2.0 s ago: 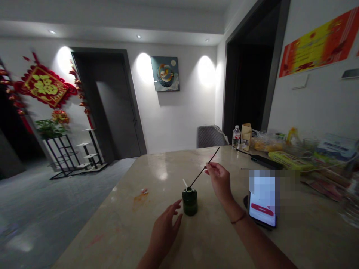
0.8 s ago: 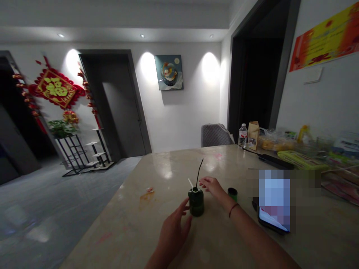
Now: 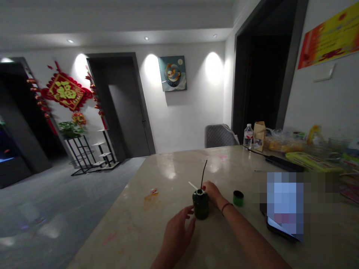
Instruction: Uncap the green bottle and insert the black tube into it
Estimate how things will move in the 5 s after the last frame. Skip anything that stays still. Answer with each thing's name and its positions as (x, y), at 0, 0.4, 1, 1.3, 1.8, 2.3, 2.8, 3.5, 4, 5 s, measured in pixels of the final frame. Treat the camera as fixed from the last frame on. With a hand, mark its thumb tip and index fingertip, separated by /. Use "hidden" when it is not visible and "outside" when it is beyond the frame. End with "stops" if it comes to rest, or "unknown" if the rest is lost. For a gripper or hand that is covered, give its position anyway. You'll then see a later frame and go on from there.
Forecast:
short white stick: (195, 188) (198, 182) (203, 178) (209, 189) (213, 177) (197, 197) (197, 200) (208, 193) (212, 189) (211, 189)
left hand: (193, 220)/(195, 207) (193, 219)/(197, 215) (192, 217)/(196, 214) (193, 218)/(197, 216) (188, 211)/(189, 205) (184, 208)/(182, 196) (186, 209)/(185, 204) (191, 212)/(191, 209) stops
right hand: (202, 192)/(201, 193) (205, 187)/(204, 188) (209, 184)/(210, 186) (212, 192)/(213, 195) (221, 187)/(220, 187) (208, 195)/(206, 195) (207, 196)/(205, 195) (214, 190)/(211, 191) (218, 187)/(216, 188) (217, 188)/(216, 190)

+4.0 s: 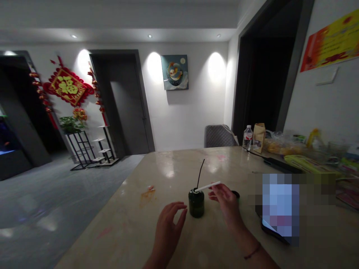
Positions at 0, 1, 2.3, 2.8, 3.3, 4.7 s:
dark green glass bottle: (196, 204) (196, 204) (196, 204) (196, 204) (196, 204) (195, 195)
short white stick: (208, 187) (207, 186) (194, 190) hidden hidden hidden
left hand: (186, 210)/(186, 208) (186, 209)/(186, 208) (184, 209)/(186, 209) (184, 209)/(185, 208) (184, 209)/(185, 208) (184, 218)/(187, 214)
right hand: (213, 185)/(212, 186) (213, 186)/(212, 188) (196, 191)/(196, 192) (196, 190)/(196, 191) (196, 189)/(197, 191) (192, 205)/(196, 190)

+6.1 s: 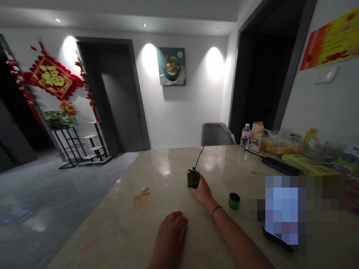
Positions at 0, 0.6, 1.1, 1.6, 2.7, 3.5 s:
thin black tube: (197, 161) (200, 162) (201, 163) (194, 166) (194, 162) (203, 205)
left hand: (183, 227)/(188, 224) (183, 226)/(188, 224) (183, 227)/(188, 224) (183, 227)/(188, 224) (183, 226)/(187, 224) (171, 205)/(182, 185)
right hand: (192, 187)/(196, 173) (194, 190)/(196, 176) (196, 191)/(197, 174) (194, 191)/(196, 177) (195, 189)/(195, 176) (213, 193)/(195, 182)

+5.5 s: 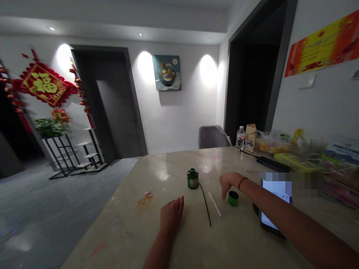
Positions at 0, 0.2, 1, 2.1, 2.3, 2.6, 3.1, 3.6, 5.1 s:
dark green glass bottle: (193, 179) (193, 179) (193, 179) (188, 198) (188, 198) (185, 196) (186, 196) (191, 197) (190, 196)
short white stick: (215, 204) (215, 204) (215, 204) (215, 204) (215, 204) (215, 204) (214, 201) (213, 197) (212, 204)
shiny green cap: (233, 199) (232, 197) (192, 164) (188, 186) (190, 184) (188, 181) (187, 181) (190, 185) (189, 182)
left hand: (182, 198)/(182, 208) (182, 198)/(182, 207) (177, 196)/(179, 210) (194, 205)/(188, 191) (195, 205)/(186, 189) (192, 201)/(183, 188) (193, 201)/(183, 187) (199, 203)/(189, 191) (183, 197)/(170, 212)
right hand: (212, 183)/(216, 180) (212, 180)/(217, 179) (189, 168)/(192, 163) (187, 200)/(188, 180) (198, 180)/(190, 176) (216, 174)/(205, 175) (212, 174)/(202, 175) (209, 199)/(211, 192) (210, 191)/(221, 195)

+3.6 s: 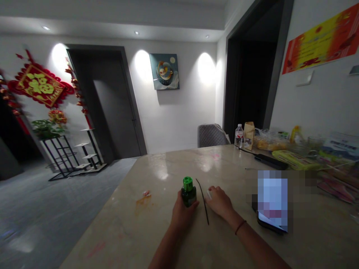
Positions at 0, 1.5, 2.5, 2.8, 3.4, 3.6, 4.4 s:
dark green glass bottle: (188, 197) (187, 195) (187, 195) (187, 195) (187, 195) (187, 195) (187, 205)
short white stick: (210, 196) (211, 205) stops
shiny green cap: (188, 184) (186, 181) (186, 181) (186, 181) (186, 181) (186, 181) (186, 191)
left hand: (197, 202)/(187, 190) (180, 196)/(167, 211) (171, 196)/(177, 221) (183, 205)/(178, 197) (181, 208)/(177, 198) (182, 211)/(177, 198) (193, 213)/(184, 194)
right hand: (206, 198)/(209, 191) (207, 190)/(219, 194) (213, 184)/(218, 208) (198, 189)/(202, 197) (185, 197)/(190, 182) (184, 197)/(188, 183) (186, 212)/(189, 194)

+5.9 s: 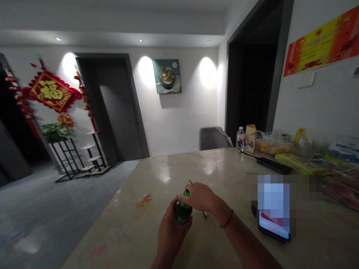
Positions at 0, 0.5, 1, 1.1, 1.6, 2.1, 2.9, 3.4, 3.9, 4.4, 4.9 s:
left hand: (188, 218)/(178, 200) (191, 219)/(181, 202) (191, 216)/(181, 203) (190, 216)/(181, 202) (191, 217)/(181, 204) (192, 216)/(181, 202) (194, 218)/(183, 202) stops
right hand: (175, 197)/(186, 197) (178, 203)/(185, 200) (187, 207)/(180, 188) (187, 208)/(180, 186) (185, 199)/(186, 190) (180, 195)/(186, 190) (184, 199)/(189, 191) (191, 205)/(185, 193) (189, 202)/(186, 191) (193, 201)/(189, 194) (187, 197)/(189, 191)

